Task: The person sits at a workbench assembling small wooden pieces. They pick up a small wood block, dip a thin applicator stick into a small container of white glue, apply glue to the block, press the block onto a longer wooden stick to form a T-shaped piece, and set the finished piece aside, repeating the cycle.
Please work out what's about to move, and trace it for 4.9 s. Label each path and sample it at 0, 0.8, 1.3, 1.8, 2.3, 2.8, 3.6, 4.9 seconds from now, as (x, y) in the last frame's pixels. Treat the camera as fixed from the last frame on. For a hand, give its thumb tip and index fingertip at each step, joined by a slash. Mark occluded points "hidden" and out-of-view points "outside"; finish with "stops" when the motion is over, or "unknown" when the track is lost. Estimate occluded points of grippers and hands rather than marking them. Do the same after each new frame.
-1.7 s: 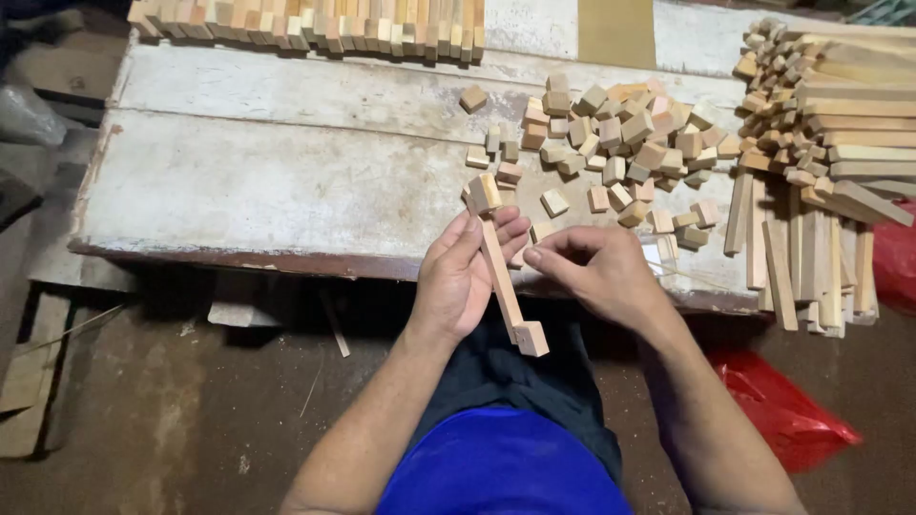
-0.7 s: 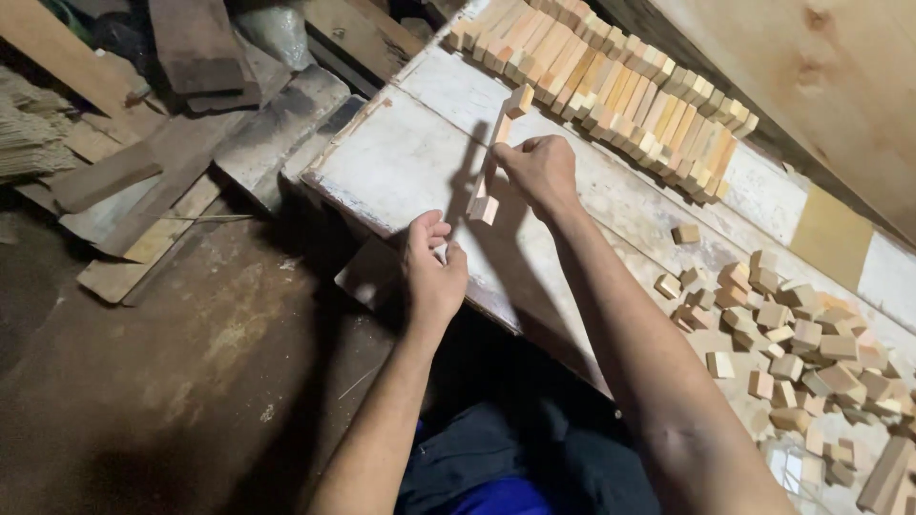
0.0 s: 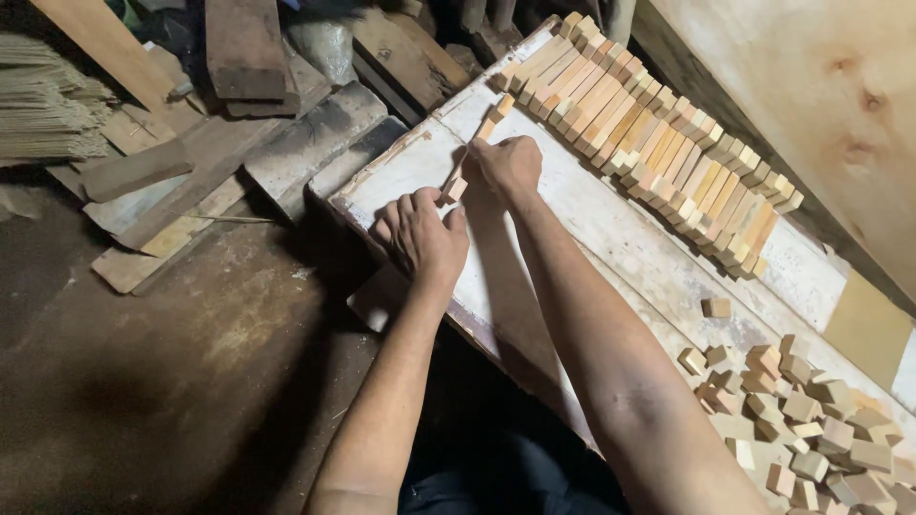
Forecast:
pinkish wooden stick with two end blocks: (475, 147) (460, 139) (462, 139) (460, 135) (458, 143) stops
left hand: (460, 214)/(438, 200) (437, 188)/(422, 182) (436, 183)/(420, 174) (433, 181)/(418, 171) (432, 187)/(405, 149) (603, 326)/(603, 318) outside outside
right hand: (476, 148)/(485, 165) (464, 142)/(470, 157) (467, 139)/(471, 154) (465, 137)/(471, 148) (471, 153)/(476, 161) (621, 344)/(616, 335) outside outside

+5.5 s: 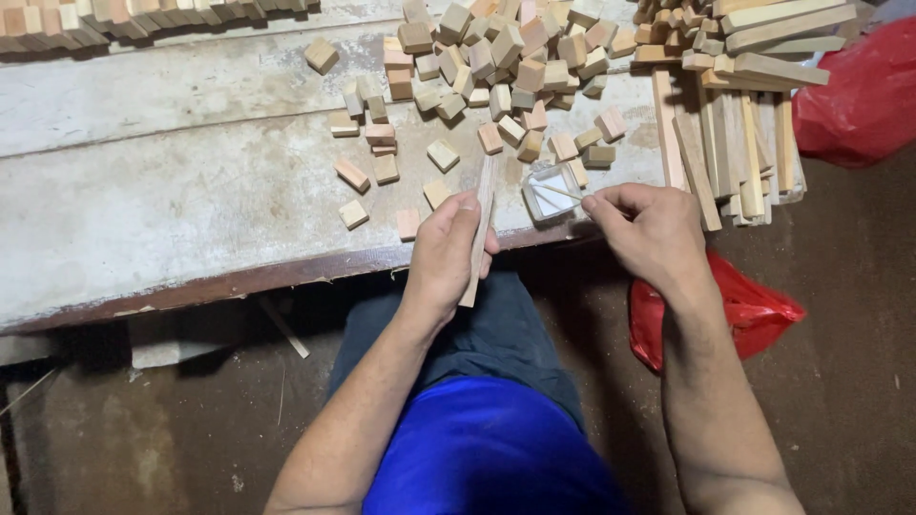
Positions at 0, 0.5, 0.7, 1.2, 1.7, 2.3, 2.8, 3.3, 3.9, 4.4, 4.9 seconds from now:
tan wooden stick: (479, 232) (493, 241) (489, 243) (484, 246) (428, 219) (425, 223) (426, 224) (480, 238) (531, 240) (514, 244) (455, 240)
thin glue applicator stick: (570, 196) (558, 195) (555, 196) (557, 183) (482, 295) (478, 287) (530, 247) (571, 210) (592, 216) stops
small brown wood block: (598, 156) (598, 156) (598, 156) (598, 156) (598, 156) (598, 156) (598, 156) (598, 156) (598, 152) (613, 144) (533, 190)
left hand: (471, 202)/(491, 192) (489, 212)/(512, 199) (487, 213)/(510, 197) (483, 214)/(507, 203) (424, 190)/(458, 179) (421, 191)/(458, 178) (417, 190)/(458, 185) (476, 207)/(507, 200) (526, 212)/(554, 209) (511, 217)/(534, 209) (477, 219)/(473, 173)
right hand: (589, 203)/(587, 201) (587, 205)/(583, 201) (585, 204)/(584, 202) (593, 193)/(589, 194) (515, 295)/(513, 281) (514, 291)/(517, 274) (566, 257)/(569, 243) (584, 214)/(584, 202) (601, 161)/(606, 136) (613, 166)/(629, 145) (536, 205)/(544, 208)

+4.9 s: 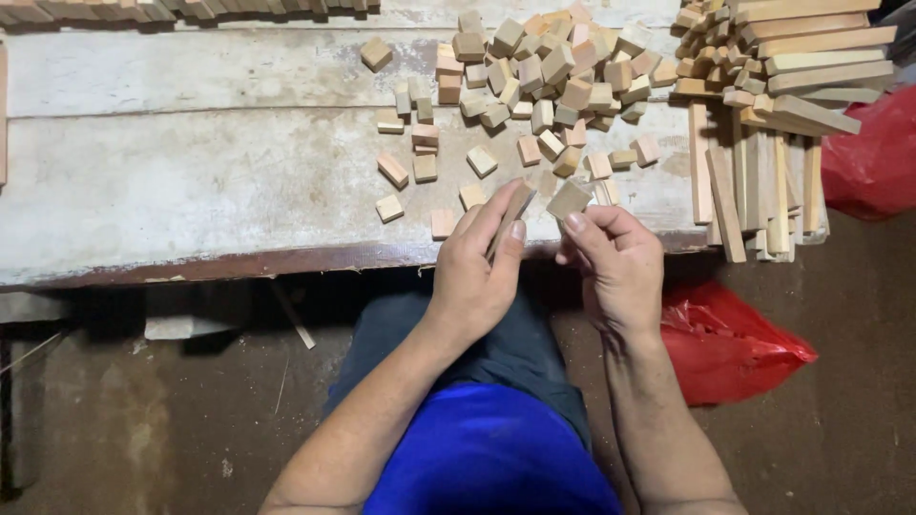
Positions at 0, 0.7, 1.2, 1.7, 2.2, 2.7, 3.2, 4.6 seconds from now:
tan wooden stick: (501, 237) (494, 238) (495, 239) (503, 242) (505, 244) (504, 249) (508, 252) (459, 287)
small brown wood block: (568, 202) (542, 217) (539, 226) (546, 235) (547, 239) (545, 240) (550, 244) (491, 207)
left hand: (517, 222)/(517, 177) (531, 244)/(515, 190) (535, 256)/(517, 203) (543, 265)/(525, 213) (543, 269)/(525, 220) (541, 269)/(519, 225) (545, 273)/(526, 226) (472, 212)/(489, 223)
right hand: (571, 216)/(577, 220) (542, 231)/(550, 230) (546, 243)/(546, 196) (553, 249)/(552, 207) (553, 255)/(553, 212) (555, 254)/(551, 206) (559, 258)/(554, 221) (489, 222)/(465, 213)

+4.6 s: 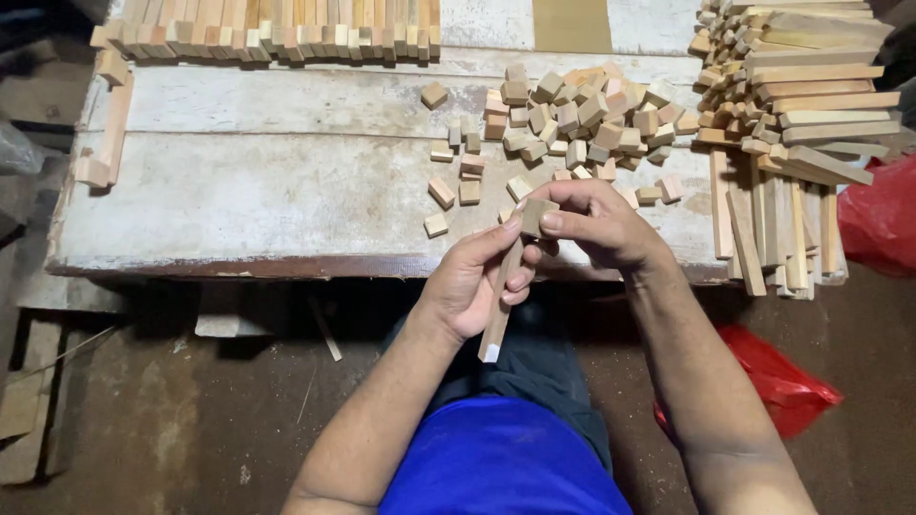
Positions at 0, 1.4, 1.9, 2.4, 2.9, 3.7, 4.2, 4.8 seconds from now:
tan wooden stick: (505, 286) (457, 240) (415, 193) (453, 229) (471, 243) (466, 276) (473, 275) (472, 272)
small brown wood block: (538, 217) (449, 161) (364, 143) (442, 277) (471, 317) (476, 347) (466, 350) (460, 349)
small brown wood block: (515, 93) (515, 83) (480, 163) (496, 200) (503, 219) (491, 224) stops
left hand: (522, 222)/(535, 232) (446, 217)/(476, 212) (416, 192)/(416, 174) (489, 246)/(465, 216) (484, 256)/(465, 240) (478, 260)/(474, 228) (488, 255)/(489, 216) (508, 244)/(495, 215)
right hand: (539, 228)/(514, 223) (518, 114)/(510, 78) (502, 159)/(481, 154) (520, 205)/(496, 189) (521, 218)/(499, 203) (508, 216)/(497, 208) (516, 218)/(517, 199) (509, 217)/(500, 205)

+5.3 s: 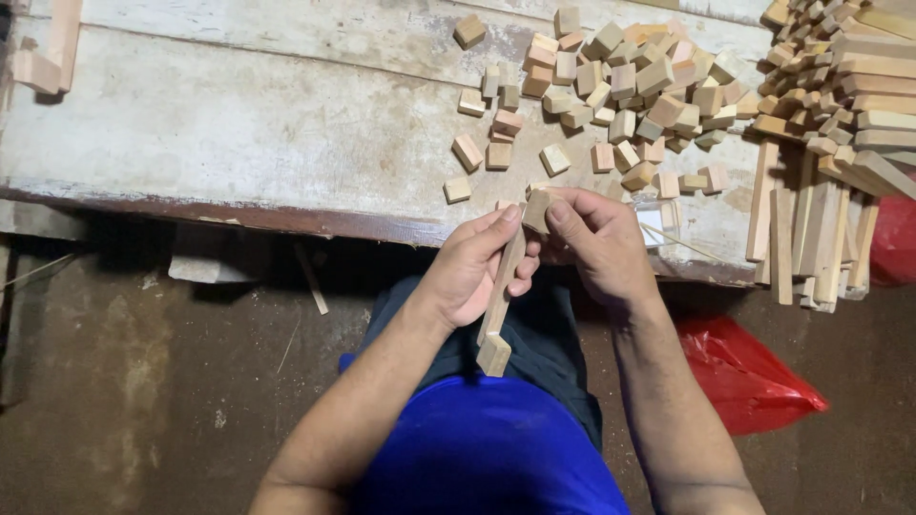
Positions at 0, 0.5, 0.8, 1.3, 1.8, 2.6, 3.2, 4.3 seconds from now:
tan wooden stick: (504, 275) (502, 276) (502, 273) (506, 266) (508, 264) (515, 265) (516, 266) (520, 255)
small brown wood block: (494, 356) (490, 355) (492, 353) (498, 348) (501, 347) (502, 349) (502, 347) (514, 332)
small brown wood block: (540, 210) (538, 213) (538, 208) (541, 197) (542, 194) (551, 195) (557, 196) (541, 173)
left hand: (519, 212)/(536, 225) (520, 212)/(538, 229) (521, 209)/(538, 225) (527, 190)/(546, 212) (529, 190)/(547, 210) (535, 194)/(554, 214) (541, 193)/(560, 215) (528, 172)/(545, 188)
right hand: (553, 199)/(537, 196) (544, 208)/(530, 203) (544, 204)/(530, 194) (553, 187)/(538, 167) (554, 185)/(538, 165) (565, 178)/(538, 195) (565, 200)/(541, 192) (542, 158)/(537, 183)

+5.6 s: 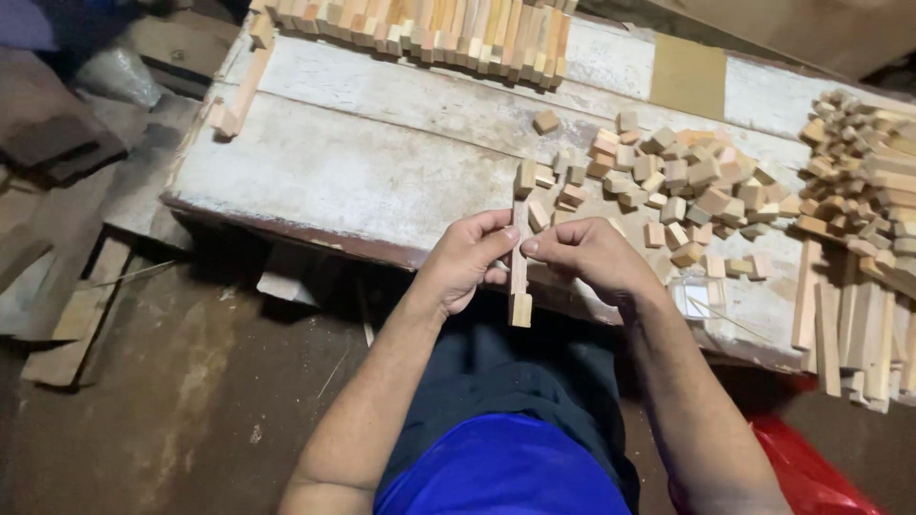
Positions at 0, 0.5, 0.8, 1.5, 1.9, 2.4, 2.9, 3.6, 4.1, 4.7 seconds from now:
tan wooden stick: (520, 248) (331, 122) (274, 91) (285, 99) (282, 98) (257, 90) (248, 85) (281, 62) hidden hidden
small brown wood block: (521, 309) (302, 175) (243, 129) (265, 136) (257, 133) (238, 125) (222, 118) (256, 101) hidden hidden
small brown wood block: (525, 176) (344, 62) (285, 33) (288, 47) (295, 46) (262, 35) (255, 30) (293, 13) hidden hidden
left hand: (521, 231)/(525, 217) (337, 198)/(322, 193) (296, 166)/(270, 163) (291, 163)/(268, 161) (290, 161)/(275, 159) (287, 158)/(276, 158) (287, 158)/(277, 158) (427, 169)/(427, 162) (747, 268)/(743, 262) (810, 312)/(798, 307)
right hand: (527, 251)/(532, 258) (353, 130)/(372, 146) (294, 96)/(316, 114) (303, 102)/(316, 114) (300, 102)/(313, 112) (274, 94)/(292, 104) (270, 88)/(281, 102) (437, 161)/(434, 164) (819, 283)/(817, 281) (788, 337)/(802, 344)

